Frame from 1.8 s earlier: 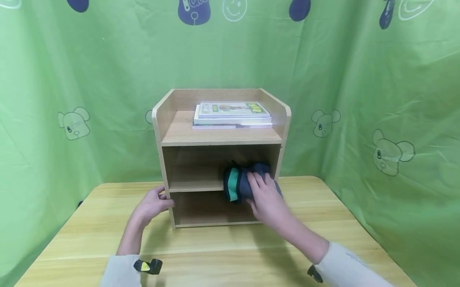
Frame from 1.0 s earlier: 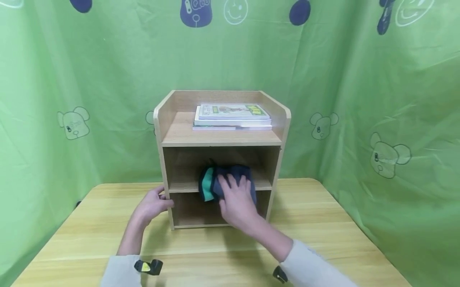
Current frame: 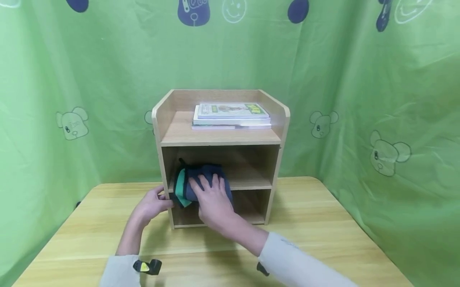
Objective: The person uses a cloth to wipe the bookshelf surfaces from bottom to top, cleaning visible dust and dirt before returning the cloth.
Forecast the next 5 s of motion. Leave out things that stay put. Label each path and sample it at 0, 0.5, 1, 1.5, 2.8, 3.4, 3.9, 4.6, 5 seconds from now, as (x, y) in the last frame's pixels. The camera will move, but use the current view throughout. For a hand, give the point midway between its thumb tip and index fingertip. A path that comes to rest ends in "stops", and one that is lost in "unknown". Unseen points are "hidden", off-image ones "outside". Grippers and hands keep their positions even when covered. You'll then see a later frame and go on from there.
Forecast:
dark blue and green cloth: (203, 183) (244, 181) (241, 182) (210, 182) (244, 182) (247, 182) (247, 182) (200, 184) (194, 183)
right hand: (208, 190) (246, 187) (230, 187) (204, 189) (240, 187) (246, 186) (249, 185) (204, 187) (195, 183)

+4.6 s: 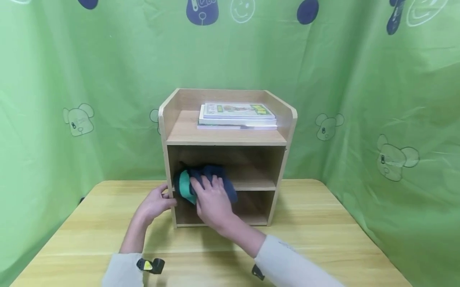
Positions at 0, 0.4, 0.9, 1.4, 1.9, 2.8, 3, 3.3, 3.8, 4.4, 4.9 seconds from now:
dark blue and green cloth: (204, 183) (198, 182) (191, 182) (186, 176) (182, 164) (191, 181) (188, 178) (182, 166) (186, 170) (202, 182) (219, 179)
right hand: (208, 187) (199, 183) (194, 189) (190, 176) (189, 164) (194, 191) (192, 185) (189, 170) (193, 177) (205, 186) (218, 180)

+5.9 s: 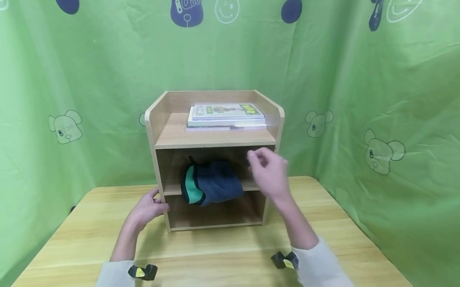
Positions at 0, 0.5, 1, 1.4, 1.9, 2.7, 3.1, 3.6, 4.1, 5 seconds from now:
dark blue and green cloth: (212, 183) (212, 183) (212, 183) (212, 183) (212, 183) (212, 183) (213, 180) (213, 180) (242, 179) (261, 163)
left hand: (180, 195) (180, 195) (180, 194) (180, 195) (183, 197) (223, 178) (242, 184) (241, 184) (266, 185) (282, 156)
right hand: (259, 155) (286, 168) (274, 187) (274, 192) stops

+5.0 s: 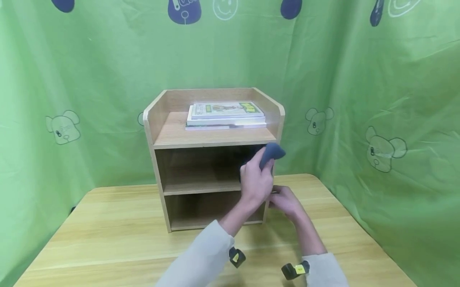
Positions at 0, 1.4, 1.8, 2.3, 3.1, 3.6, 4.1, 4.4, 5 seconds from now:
dark blue and green cloth: (262, 162) (250, 177) (262, 162) (253, 172) (239, 180) (226, 183) (223, 178) (229, 156) (208, 129)
left hand: (282, 154) (275, 176) (283, 156) (278, 174) (265, 189) (254, 192) (245, 177) (242, 142) (231, 122)

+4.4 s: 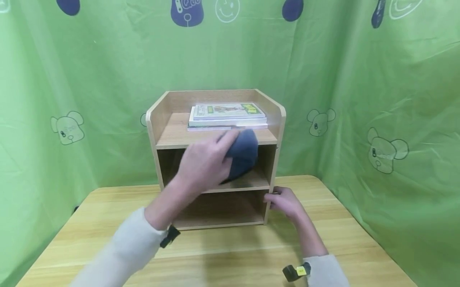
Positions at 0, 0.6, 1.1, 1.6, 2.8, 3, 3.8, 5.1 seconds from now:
dark blue and green cloth: (230, 156) (210, 130) (209, 137) (239, 139) (187, 138) (190, 139) (254, 139) (188, 138)
left hand: (244, 143) (232, 123) (235, 139) (263, 141) (215, 143) (219, 141) (276, 140) (208, 138)

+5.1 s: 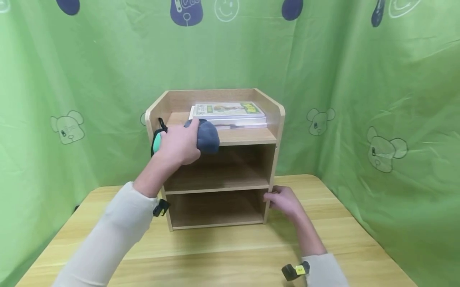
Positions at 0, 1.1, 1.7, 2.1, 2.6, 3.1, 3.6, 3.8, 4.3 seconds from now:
dark blue and green cloth: (188, 138) (185, 132) (186, 122) (184, 120) (181, 120) (182, 118) (184, 115) (184, 113) (179, 111)
left hand: (208, 138) (209, 131) (204, 119) (199, 110) (203, 136) (195, 132) (194, 118) (194, 117) (197, 121)

